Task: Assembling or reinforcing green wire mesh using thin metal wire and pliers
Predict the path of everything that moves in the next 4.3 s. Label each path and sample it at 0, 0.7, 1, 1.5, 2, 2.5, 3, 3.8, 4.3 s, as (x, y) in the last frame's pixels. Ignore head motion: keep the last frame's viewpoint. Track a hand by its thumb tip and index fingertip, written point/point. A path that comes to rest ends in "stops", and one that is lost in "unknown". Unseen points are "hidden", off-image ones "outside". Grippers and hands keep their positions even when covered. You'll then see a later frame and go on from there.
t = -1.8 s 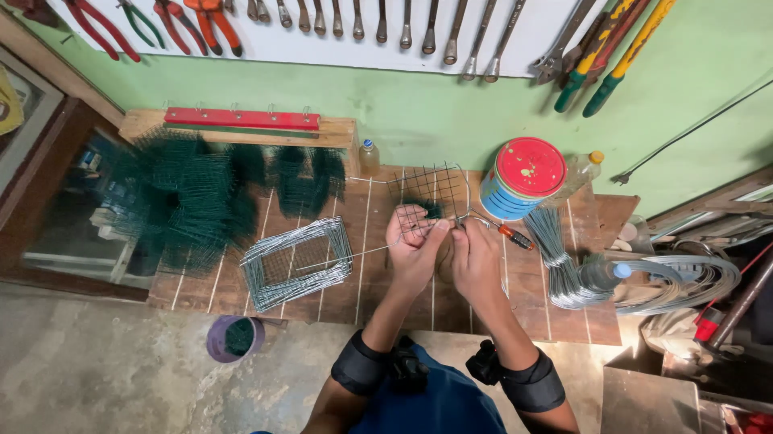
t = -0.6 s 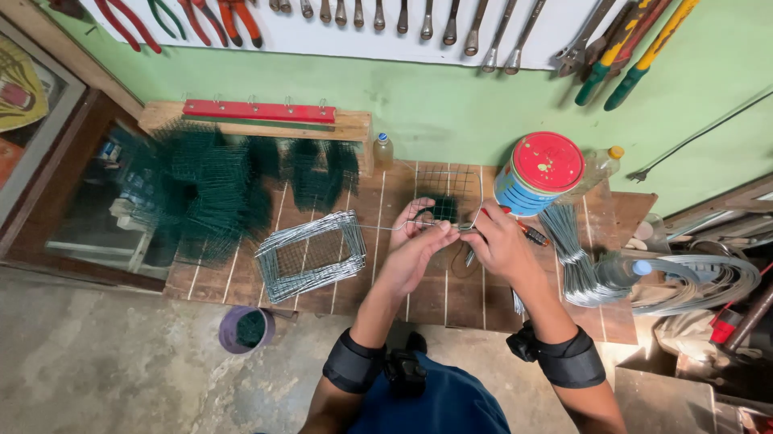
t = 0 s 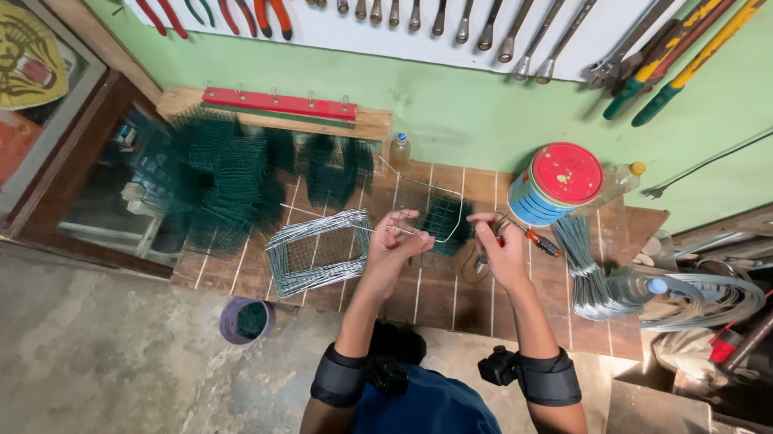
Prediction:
small green mesh panel with bent wire frame: (429, 210) (404, 176) (406, 163) (404, 149) (406, 148) (410, 153) (406, 152) (404, 160) (403, 159)
red and black handled pliers: (486, 245) (456, 186) (450, 184) (443, 181) (446, 188) (442, 190) (431, 200) (428, 196) (425, 196)
left hand: (423, 235)/(418, 213) (405, 191)/(408, 172) (409, 187)/(404, 158) (406, 181)/(398, 155) (410, 180)/(407, 156) (408, 182)/(405, 161) (409, 181)/(411, 168) (404, 181)/(404, 170) (406, 185)/(398, 168)
right hand: (480, 225)/(471, 223) (436, 195)/(430, 180) (431, 191)/(427, 181) (427, 193)/(420, 176) (421, 181)/(440, 168) (423, 184)/(449, 163) (421, 183)/(421, 187) (417, 177)/(415, 180) (419, 179)/(419, 189)

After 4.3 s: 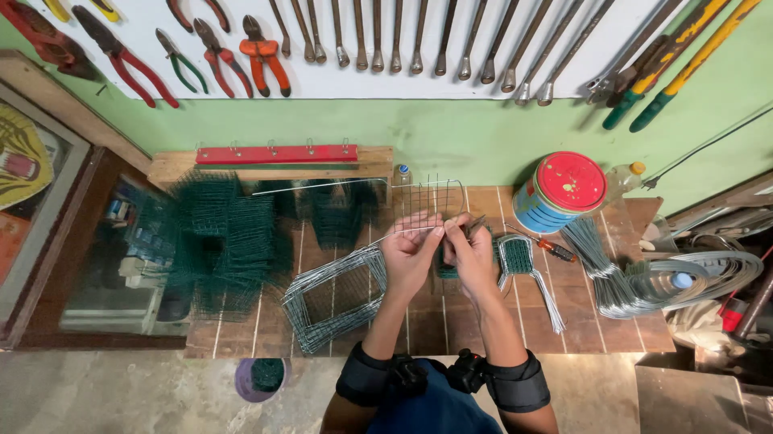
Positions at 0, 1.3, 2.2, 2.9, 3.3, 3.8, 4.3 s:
small green mesh panel with bent wire frame: (431, 205) (419, 206) (435, 207) (457, 199) (457, 216) (433, 191) (433, 198)
red and black handled pliers: (460, 239) (436, 262) (447, 268) (467, 251) (465, 254) (459, 232) (475, 217)
left hand: (438, 230)/(426, 213) (432, 231)/(418, 227) (446, 225)/(434, 230) (468, 210)/(461, 215) (456, 218)/(451, 217) (436, 216)/(425, 214) (436, 223)/(426, 225)
right hand: (451, 223)/(453, 233) (444, 236)/(433, 254) (461, 229)/(448, 259) (474, 213)/(467, 247) (465, 217)/(465, 248) (448, 233)/(453, 225) (447, 229)/(461, 217)

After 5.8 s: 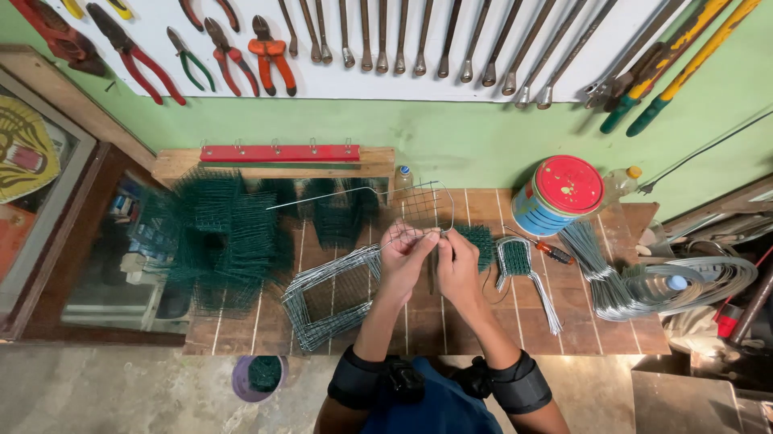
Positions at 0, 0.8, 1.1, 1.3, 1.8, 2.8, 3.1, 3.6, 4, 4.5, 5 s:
small green mesh panel with bent wire frame: (420, 211) (428, 214) (430, 215) (430, 215) (432, 214) (444, 222) (464, 239) (481, 235) (484, 212) (491, 193) (485, 192)
red and black handled pliers: (442, 239) (469, 235) (475, 229) (477, 229) (476, 231) (497, 231) (508, 241) (532, 237) (535, 235) (540, 229) (541, 231)
left hand: (431, 236)/(419, 229) (433, 242)/(431, 243) (431, 244)/(422, 238) (435, 245)/(425, 240) (437, 241)/(427, 234) (437, 249)/(429, 243) (450, 253)/(449, 245) (455, 218)/(460, 206) (463, 204)/(453, 182) (487, 219)/(474, 181) (477, 218)/(467, 195)
right hand: (441, 237)/(439, 238) (444, 247)/(455, 233) (447, 254)/(464, 236) (449, 253)/(467, 237) (450, 250)/(464, 236) (490, 222)/(478, 221) (494, 226)/(486, 227) (518, 222)/(515, 224) (518, 217)/(518, 221) (526, 212)/(525, 214) (529, 216)/(522, 224)

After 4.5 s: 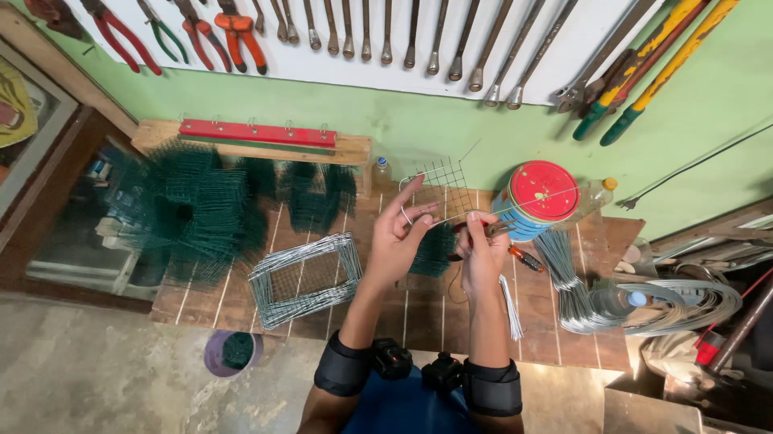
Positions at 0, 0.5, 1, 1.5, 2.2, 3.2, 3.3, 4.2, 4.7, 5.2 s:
small green mesh panel with bent wire frame: (437, 193) (432, 191) (427, 190) (419, 191) (415, 191) (414, 192) (414, 192) (433, 203) (412, 194) (419, 202)
red and black handled pliers: (486, 234) (486, 236) (484, 230) (480, 234) (474, 234) (474, 239) (475, 239) (483, 231) (440, 246) (444, 262)
left hand: (428, 218)/(419, 179) (419, 216)/(413, 192) (442, 225)/(440, 198) (436, 221)/(430, 201) (437, 225)/(440, 206) (439, 221)/(433, 200) (438, 220)/(433, 199) (451, 224)/(455, 219) (430, 218)/(425, 202) (434, 219)/(435, 210)
right hand: (474, 216)/(473, 217) (476, 219)/(469, 227) (468, 217)/(463, 221) (466, 217)/(456, 223) (458, 221)/(445, 226) (448, 224)/(450, 219) (448, 225)/(451, 221) (468, 217)/(465, 222) (444, 227)/(433, 240) (449, 223)/(439, 248)

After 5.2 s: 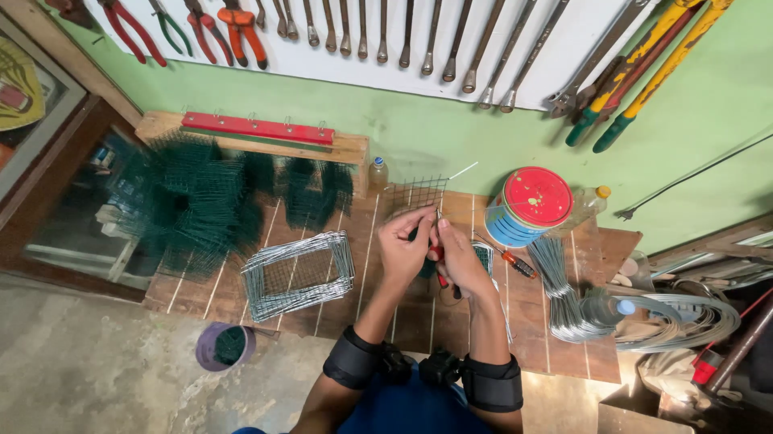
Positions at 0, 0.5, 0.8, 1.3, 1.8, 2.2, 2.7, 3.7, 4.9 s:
small green mesh panel with bent wire frame: (417, 200) (415, 193) (430, 203) (434, 206) (427, 194) (422, 190) (406, 187) (426, 206) (424, 209)
red and black handled pliers: (440, 259) (470, 237) (472, 233) (475, 235) (474, 232) (458, 235) (456, 230) (469, 242) (480, 262)
left hand: (431, 217)/(433, 208) (437, 226)/(433, 204) (441, 232)/(442, 211) (445, 235)/(447, 213) (450, 224)/(447, 203) (438, 219)/(434, 201) (429, 219)/(425, 197) (434, 241)/(439, 217) (450, 244)/(438, 216)
right hand: (445, 221)/(435, 245) (449, 231)/(457, 216) (454, 237)/(460, 220) (455, 238)/(463, 221) (458, 228)/(463, 212) (447, 223)/(439, 229) (437, 229)/(446, 209) (442, 252)/(456, 232) (459, 258)/(475, 241)

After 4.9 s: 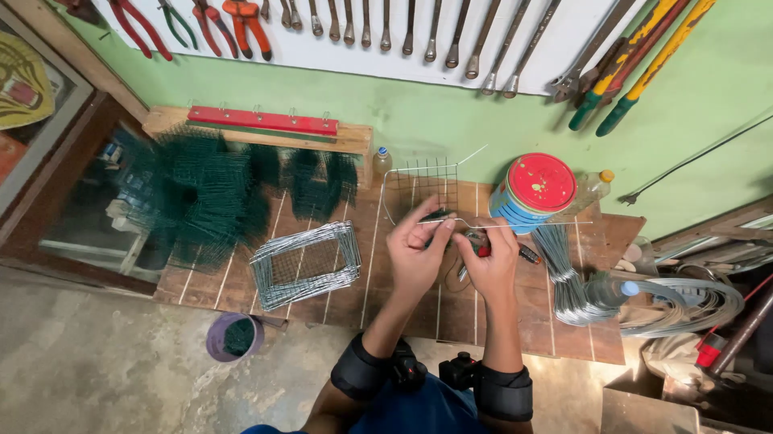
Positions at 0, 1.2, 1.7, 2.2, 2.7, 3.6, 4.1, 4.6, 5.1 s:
small green mesh panel with bent wire frame: (423, 189) (424, 188) (421, 184) (426, 190) (437, 199) (429, 199) (435, 208) (438, 210) (440, 202)
red and black handled pliers: (478, 242) (475, 232) (443, 228) (437, 235) (441, 239) (454, 237) stops
left hand: (448, 224)/(436, 197) (419, 216)/(421, 189) (422, 217)/(420, 187) (426, 222)/(425, 194) (429, 222)/(433, 201) (424, 229)/(427, 196) (419, 239)/(431, 205) (426, 242)/(439, 208) (426, 230)/(431, 199)
right hand: (457, 238)/(473, 221) (469, 211)/(458, 221) (441, 229)/(434, 239) (440, 230)/(437, 250) (443, 231)/(445, 251) (436, 237)/(440, 224) (429, 254)/(429, 228) (431, 255)/(433, 224) (433, 241)/(431, 234)

